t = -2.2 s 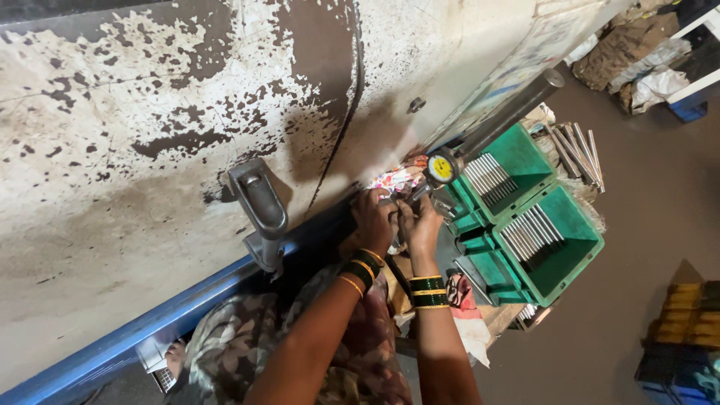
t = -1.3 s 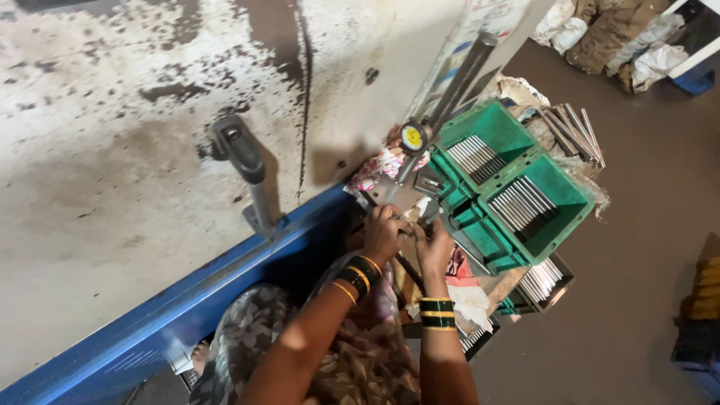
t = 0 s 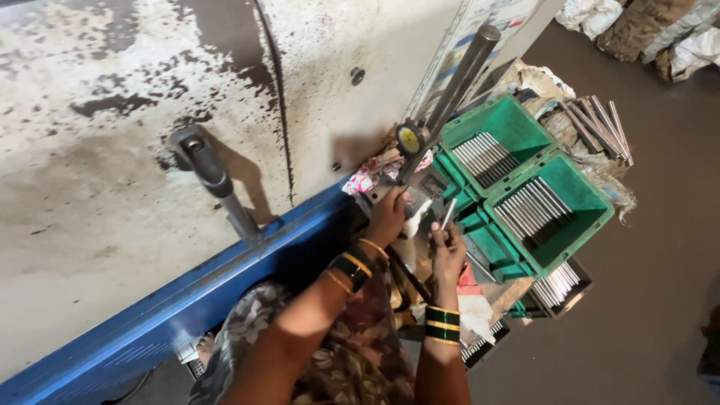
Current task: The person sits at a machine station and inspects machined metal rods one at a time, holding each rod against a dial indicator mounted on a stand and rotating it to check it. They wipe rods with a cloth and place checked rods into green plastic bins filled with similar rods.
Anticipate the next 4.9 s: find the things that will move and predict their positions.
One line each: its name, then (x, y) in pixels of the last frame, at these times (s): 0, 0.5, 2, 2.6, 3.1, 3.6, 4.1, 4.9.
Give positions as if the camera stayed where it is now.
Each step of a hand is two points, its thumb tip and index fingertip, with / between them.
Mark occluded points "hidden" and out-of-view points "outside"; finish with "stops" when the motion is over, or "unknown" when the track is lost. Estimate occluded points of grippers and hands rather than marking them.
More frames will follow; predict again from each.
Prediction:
machined steel rod: (447, 218) (432, 226) (408, 230) (449, 204) (393, 220) (400, 228) (395, 231) (396, 242)
grey square metal gauge plate: (406, 200) (407, 227) (378, 250) (378, 231) (378, 239) (379, 233) (372, 235) (382, 241)
left hand: (407, 195)/(408, 194) (407, 212)/(417, 217) (408, 203)/(419, 219) (392, 201)/(392, 218) (393, 205)/(398, 220) (391, 204)/(390, 226) (386, 203)/(393, 220) (389, 210)/(395, 229)
right hand: (436, 226)/(437, 222) (450, 225)/(442, 226) (431, 214)/(433, 202) (464, 210)/(453, 212) (407, 234)/(410, 221) (408, 237)/(411, 227) (404, 241)/(405, 230) (393, 255)/(398, 246)

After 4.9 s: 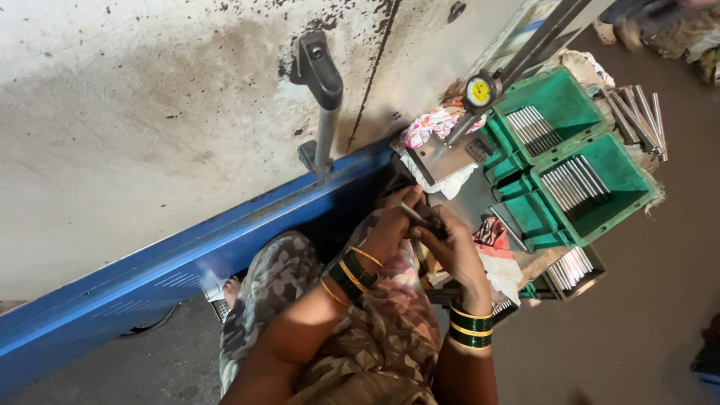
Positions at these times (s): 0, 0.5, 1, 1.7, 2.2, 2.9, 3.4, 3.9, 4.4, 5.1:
machined steel rod: (421, 219) (420, 221) (447, 217) (495, 234) (461, 186) (459, 197) (429, 197) (412, 205) (404, 206) (410, 210)
grey square metal gauge plate: (424, 210) (412, 207) (434, 216) (476, 215) (450, 178) (470, 146) stops
dark square metal gauge plate: (478, 150) (478, 150) (478, 150) (468, 168) (427, 182) (426, 196) (413, 200) (428, 200) (420, 200) (428, 200)
left hand: (417, 187)/(420, 207) (400, 189)/(404, 204) (414, 195)/(421, 197) (440, 201)/(445, 193) (403, 205)/(403, 200) (408, 181)/(409, 187) (392, 174)/(400, 196) (407, 177)/(414, 196) (404, 178)/(418, 181) (409, 181)/(422, 191)
right hand: (417, 231)/(422, 223) (410, 227)/(412, 221) (432, 223)/(427, 220) (477, 228)/(471, 241) (457, 191)/(448, 199) (474, 196)/(448, 202) (445, 186)/(446, 188) (434, 193)/(442, 190) (423, 190)/(427, 189) (435, 196)/(440, 191)

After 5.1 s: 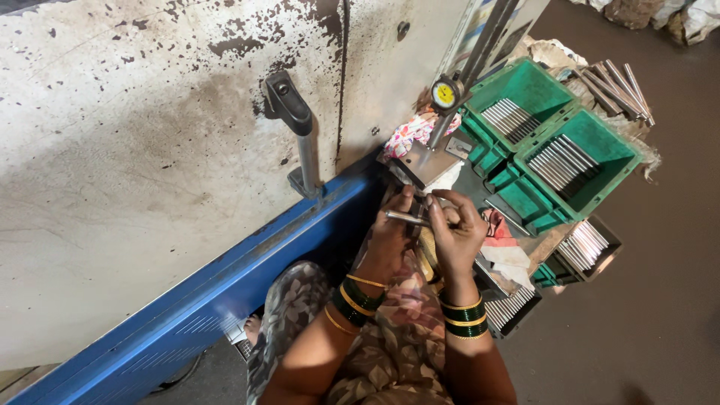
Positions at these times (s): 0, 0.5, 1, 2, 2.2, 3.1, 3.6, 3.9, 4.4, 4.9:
machined steel rod: (413, 219) (444, 205) (405, 215) (401, 224) (405, 226) (400, 225) (400, 229) (406, 231) (414, 221) (457, 200)
dark square metal gauge plate: (417, 206) (411, 218) (401, 222) (395, 216) (397, 215) (393, 212) (399, 213) (400, 212) (412, 200) (451, 177)
left hand: (407, 191)/(422, 199) (399, 197)/(402, 218) (391, 199)/(397, 219) (395, 194)/(400, 214) (395, 196)/(402, 213) (389, 197)/(397, 215) (392, 199)/(403, 211) (386, 197)/(399, 210) (387, 203)/(398, 210) (391, 221)/(403, 222)
right hand: (434, 202)/(438, 196) (459, 198)/(457, 201) (414, 227)/(415, 220) (402, 238)/(403, 223) (399, 237)/(405, 226) (410, 232)/(407, 222) (403, 240)/(406, 225) (397, 241)/(408, 230) (404, 227)/(405, 223) (444, 202)/(437, 203)

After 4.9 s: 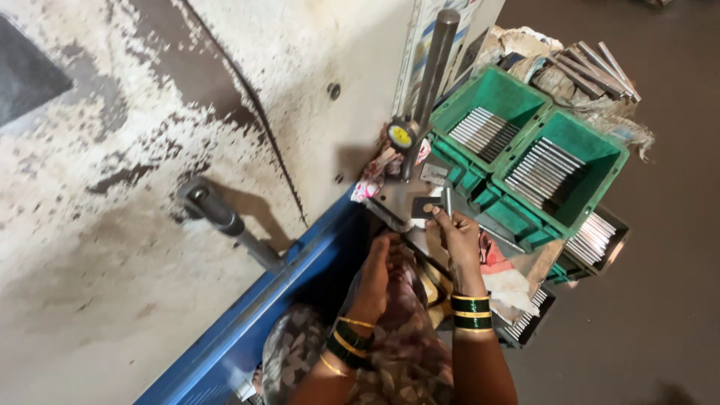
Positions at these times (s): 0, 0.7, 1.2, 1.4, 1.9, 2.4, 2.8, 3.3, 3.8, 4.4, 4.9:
machined steel rod: (449, 207) (455, 193) (451, 200) (441, 207) (432, 217) (454, 257) (437, 252) (440, 257) (442, 251) (422, 241) (400, 237)
dark square metal gauge plate: (425, 207) (437, 178) (432, 170) stops
left hand: (385, 240)/(398, 239) (389, 257)/(400, 262) (398, 240)/(406, 240) (413, 223)/(415, 212) (435, 229)/(439, 214) (443, 264)/(448, 243) (437, 257)/(437, 238) (437, 256)/(441, 235) (417, 254)/(440, 233) (421, 247)/(424, 228) (397, 224)/(394, 212)
right hand: (436, 211)/(429, 213) (445, 197)/(440, 206) (443, 207)/(446, 197) (434, 222)/(437, 206) (434, 237)/(439, 214) (437, 252)/(438, 238) (437, 248)/(435, 234) (435, 241)/(436, 227) (446, 256)/(438, 229) (424, 253)/(427, 235) (399, 267)/(399, 244)

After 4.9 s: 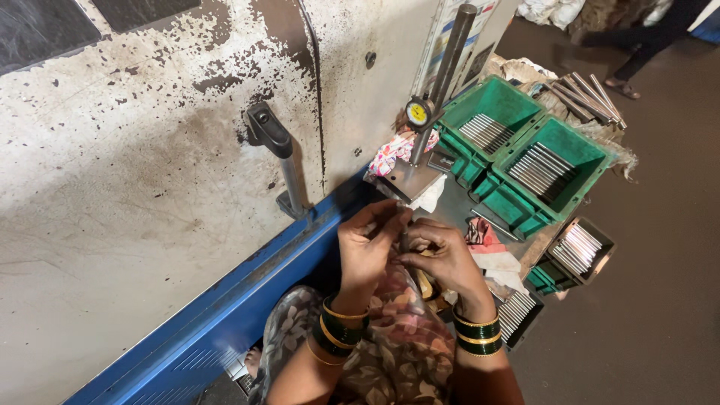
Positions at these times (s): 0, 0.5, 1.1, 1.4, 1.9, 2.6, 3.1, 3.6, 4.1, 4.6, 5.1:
machined steel rod: (404, 230) (405, 235) (393, 228) (400, 236) (403, 238) (418, 237) (420, 239) (417, 244) (428, 251) (461, 214) (471, 158)
left hand: (403, 216)/(401, 205) (400, 222)/(403, 208) (391, 219)/(389, 205) (392, 219)/(398, 206) (399, 222)/(403, 211) (416, 243)/(417, 229) (422, 247)/(419, 233) (427, 246)/(413, 240) (442, 250)/(428, 242) (447, 238)/(442, 221) (460, 229)/(458, 208)
right hand: (400, 259)/(402, 238) (411, 261)/(403, 233) (400, 265)/(398, 246) (407, 266)/(397, 245) (408, 265)/(395, 248) (415, 251)/(409, 235) (418, 264)/(411, 252) (415, 269)/(411, 260) (426, 267)/(426, 252) (452, 219)/(459, 215) (464, 167)/(472, 161)

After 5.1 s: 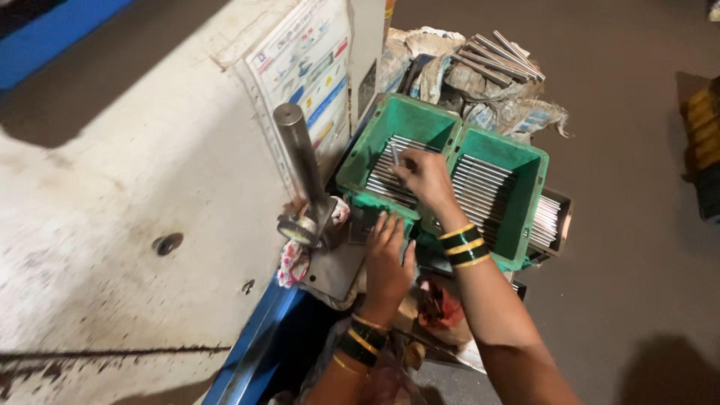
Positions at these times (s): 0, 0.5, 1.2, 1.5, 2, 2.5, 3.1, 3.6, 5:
machined steel rod: (396, 159) (390, 178) (384, 189) (382, 191) (383, 183) hidden hidden hidden hidden
machined steel rod: hidden hidden hidden hidden hidden hidden hidden (433, 213) (408, 225)
left hand: (410, 242)/(401, 219) (411, 244)/(409, 228) (406, 245)/(404, 234) (404, 243)/(400, 235) (401, 241)/(395, 230) (436, 249)/(430, 225) (440, 256)/(439, 239) (441, 251)/(438, 236) (383, 266)/(384, 255)
right hand: (392, 171)/(399, 161) (396, 197)/(394, 186) (381, 194)/(379, 190) (374, 190)/(372, 189) (371, 182)/(372, 182) (451, 191)/(460, 193) (441, 239)/(441, 230) (442, 233)/(435, 212) (403, 227)/(410, 222)

